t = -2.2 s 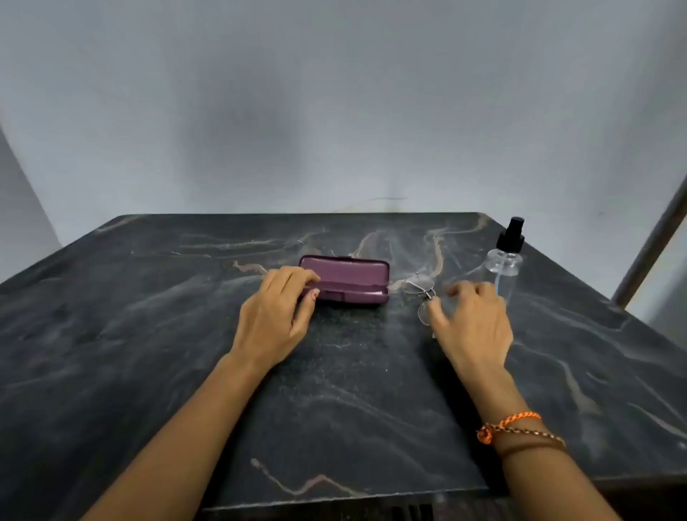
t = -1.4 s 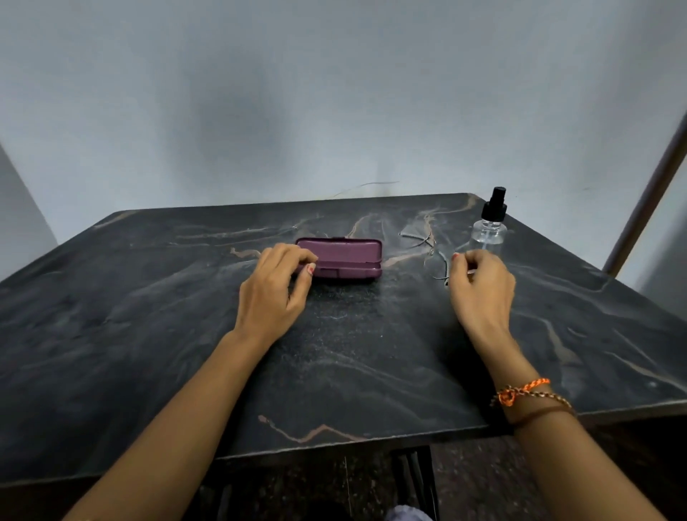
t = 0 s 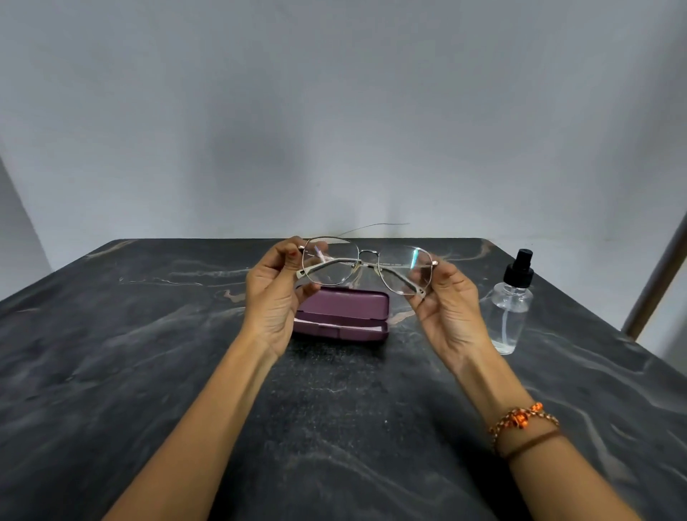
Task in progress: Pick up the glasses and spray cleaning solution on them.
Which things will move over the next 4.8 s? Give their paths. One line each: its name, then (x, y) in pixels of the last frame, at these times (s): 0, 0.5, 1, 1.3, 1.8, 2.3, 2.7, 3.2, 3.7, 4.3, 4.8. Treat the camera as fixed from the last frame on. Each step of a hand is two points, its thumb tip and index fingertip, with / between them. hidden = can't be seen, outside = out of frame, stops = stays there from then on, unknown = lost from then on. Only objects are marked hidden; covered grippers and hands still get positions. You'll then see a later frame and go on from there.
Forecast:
wire-frame glasses: (367, 263) (385, 254) (401, 252) (401, 258) (415, 259) (413, 259) (404, 252) (395, 253) (380, 247) stops
clear spray bottle with black cap: (511, 303) (511, 303) (511, 303) (511, 303) (511, 303) (511, 303) (511, 303) (506, 298) (458, 291) (460, 289) (442, 296)
left hand: (304, 246)/(308, 241) (316, 251)/(322, 246) (328, 251)/(335, 241) (341, 256)/(339, 241) (341, 258)/(338, 240) (335, 262)/(340, 249) (333, 256)/(335, 243) (326, 254)/(327, 238) (315, 247)/(315, 234) (313, 251)/(314, 242) (318, 251)/(316, 243)
right hand: (438, 269)/(422, 261) (450, 253)/(448, 255) (463, 234)/(463, 240) (467, 249)/(456, 241) (485, 245)/(476, 237) (477, 248)/(484, 228) (463, 299)/(501, 247) (481, 296)/(531, 236) (434, 286)/(453, 224) (435, 284)/(457, 221) (417, 293)/(441, 222)

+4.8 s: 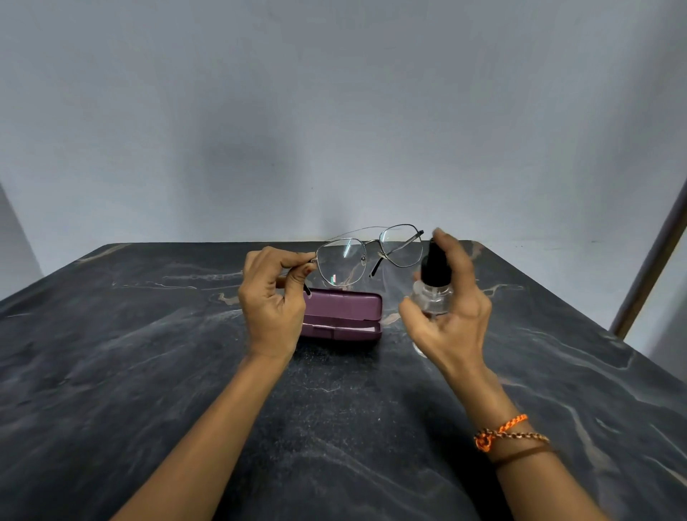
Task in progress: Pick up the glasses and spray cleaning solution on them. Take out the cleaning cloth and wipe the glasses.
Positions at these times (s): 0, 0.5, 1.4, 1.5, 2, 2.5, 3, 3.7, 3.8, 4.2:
wire-frame glasses: (371, 251) (373, 252) (368, 248) (367, 246) (357, 238) (359, 243) (268, 217) (234, 226) (238, 227) (246, 225)
clear spray bottle with black cap: (433, 295) (416, 302) (452, 287) (462, 287) (466, 298) (467, 296) (475, 300) stops
left hand: (312, 253)/(310, 245) (317, 258)/(315, 250) (309, 254)/(309, 247) (308, 252)/(306, 245) (296, 246)/(296, 242) (298, 248)/(294, 242) (212, 240)/(208, 233) (180, 250)/(181, 248) (183, 250)/(184, 247) (189, 243)/(190, 242)
right hand: (409, 293)/(432, 224) (390, 297)/(403, 237) (431, 279)/(485, 223) (442, 277)/(510, 229) (442, 294)/(496, 251) (433, 290)/(496, 253) (396, 286)/(401, 274) (347, 322)/(362, 322) (344, 326)/(359, 326) (353, 333)/(359, 333)

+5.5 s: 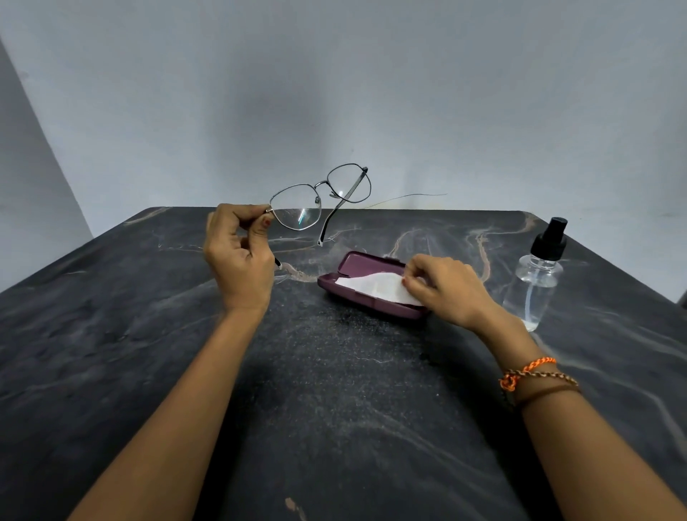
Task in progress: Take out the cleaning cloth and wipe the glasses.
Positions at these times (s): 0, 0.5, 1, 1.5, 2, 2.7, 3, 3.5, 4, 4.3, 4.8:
wire-frame glasses: (323, 193) (339, 192) (382, 215) (390, 207) (393, 208) (418, 224) (422, 228) (415, 230) stops
white cleaning cloth: (381, 287) (413, 267) (452, 231) (457, 217) (450, 207) (438, 228) (434, 224) (439, 225) (435, 235) (444, 214) (441, 218)
left hand: (264, 206)/(262, 201) (278, 203)/(275, 197) (320, 220)/(320, 219) (326, 218)/(327, 220) (326, 218)/(330, 222) (356, 223)/(357, 226) (360, 226)/(359, 230) (348, 229)/(351, 233) (346, 231)/(346, 237) (349, 232)/(350, 235) (347, 230)/(346, 231)
right hand: (404, 275)/(406, 283) (425, 243)/(420, 236) (477, 216)/(478, 195) (491, 210)/(461, 180) (477, 204)/(475, 201) (434, 218)/(451, 209) (435, 219)/(442, 215) (448, 207)/(440, 210) (432, 228)/(440, 221) (449, 208)/(453, 210) (439, 217)/(452, 200)

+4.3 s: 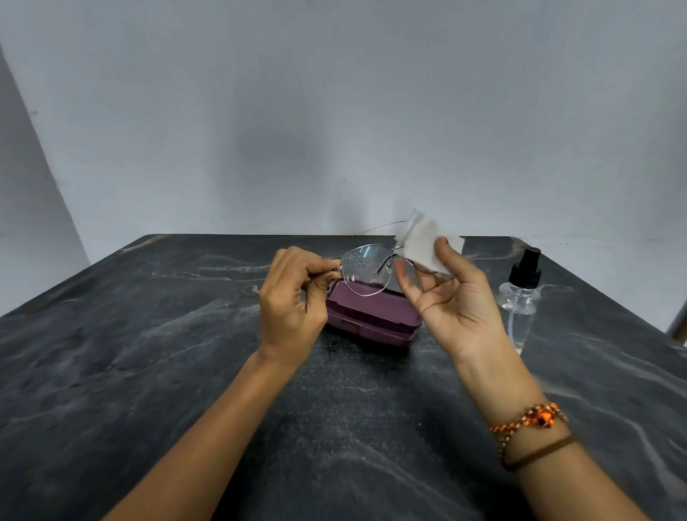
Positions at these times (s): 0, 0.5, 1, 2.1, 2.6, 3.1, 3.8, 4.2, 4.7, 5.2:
white cleaning cloth: (428, 243) (426, 247) (426, 258) (430, 258) (430, 258) (426, 259) (431, 261) (422, 267) (427, 265) (429, 251)
left hand: (332, 264)/(333, 265) (330, 261)/(330, 262) (330, 261)/(330, 260) (326, 257)/(328, 257) (330, 262)/(330, 262) (321, 264)/(327, 259) (318, 257)/(322, 252) (327, 262)/(327, 262) (323, 259)/(324, 258) (321, 258)/(323, 261)
right hand: (427, 240)/(431, 241) (418, 248)/(429, 232) (417, 254)/(428, 243) (418, 250)/(421, 248) (420, 246)/(422, 246) (413, 252)/(417, 248) (426, 244)/(423, 243) (399, 267)/(408, 246) (410, 263)/(420, 250) (417, 244)/(424, 236)

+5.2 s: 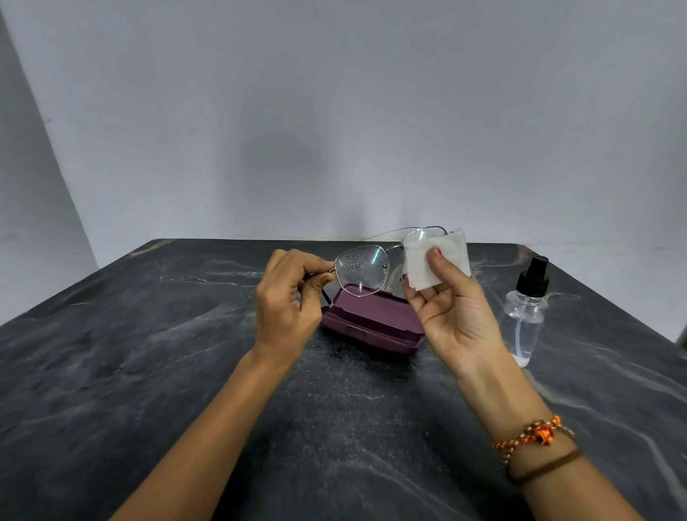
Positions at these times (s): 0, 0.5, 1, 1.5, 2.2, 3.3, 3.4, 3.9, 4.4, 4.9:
wire-frame glasses: (394, 258) (401, 273) (396, 261) (401, 264) (399, 270) (404, 267) (400, 264) (404, 274) (399, 263) (388, 262)
white cleaning cloth: (436, 259) (431, 272) (443, 265) (442, 264) (439, 269) (447, 267) (445, 267) (445, 271) (436, 267) (430, 265)
left hand: (328, 265)/(330, 268) (338, 273)/(339, 276) (331, 266)/(333, 267) (335, 272)/(337, 275) (331, 273)/(335, 276) (338, 274)/(340, 277) (331, 273)/(335, 276) (335, 273)/(337, 276) (323, 273)/(331, 274) (321, 264)/(321, 269)
right hand: (424, 252)/(431, 243) (409, 266)/(423, 255) (426, 259)/(440, 243) (423, 255)/(434, 239) (416, 265)/(429, 250) (425, 260)/(441, 243) (423, 262)/(442, 242) (424, 257)/(432, 248) (420, 265)/(426, 232) (415, 263)/(419, 255)

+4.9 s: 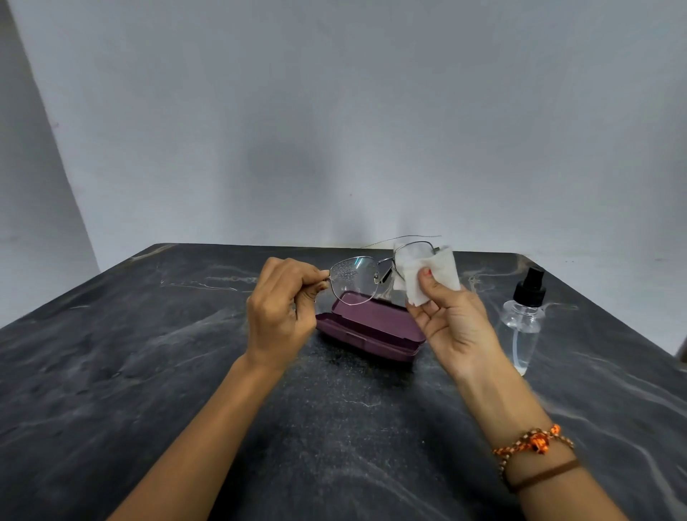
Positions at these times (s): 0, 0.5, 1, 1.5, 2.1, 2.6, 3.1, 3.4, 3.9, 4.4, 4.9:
wire-frame glasses: (386, 270) (377, 271) (369, 262) (360, 249) (373, 256) (415, 268) (415, 284) (410, 269) (408, 278) (410, 272) (405, 286)
white cleaning cloth: (427, 274) (422, 274) (427, 271) (386, 286) (376, 285) (388, 286) (384, 287) (385, 275) (377, 278) (380, 278) (373, 283)
left hand: (320, 271)/(320, 276) (309, 270)/(313, 273) (301, 261)/(302, 255) (292, 262)/(296, 253) (314, 270)/(318, 274) (343, 284)/(351, 289) (337, 286)/(347, 291) (335, 288)/(344, 292) (334, 282)/(342, 289) (337, 286)/(341, 300) (325, 282)/(331, 295)
right hand: (413, 271)/(417, 263) (426, 268)/(422, 267) (430, 267)/(429, 263) (391, 278)/(384, 273) (383, 276)/(366, 265) (380, 281)/(368, 270) (375, 284)/(363, 277) (392, 277)/(380, 267) (375, 290)/(374, 274) (387, 279)/(386, 265) (380, 287)/(375, 288)

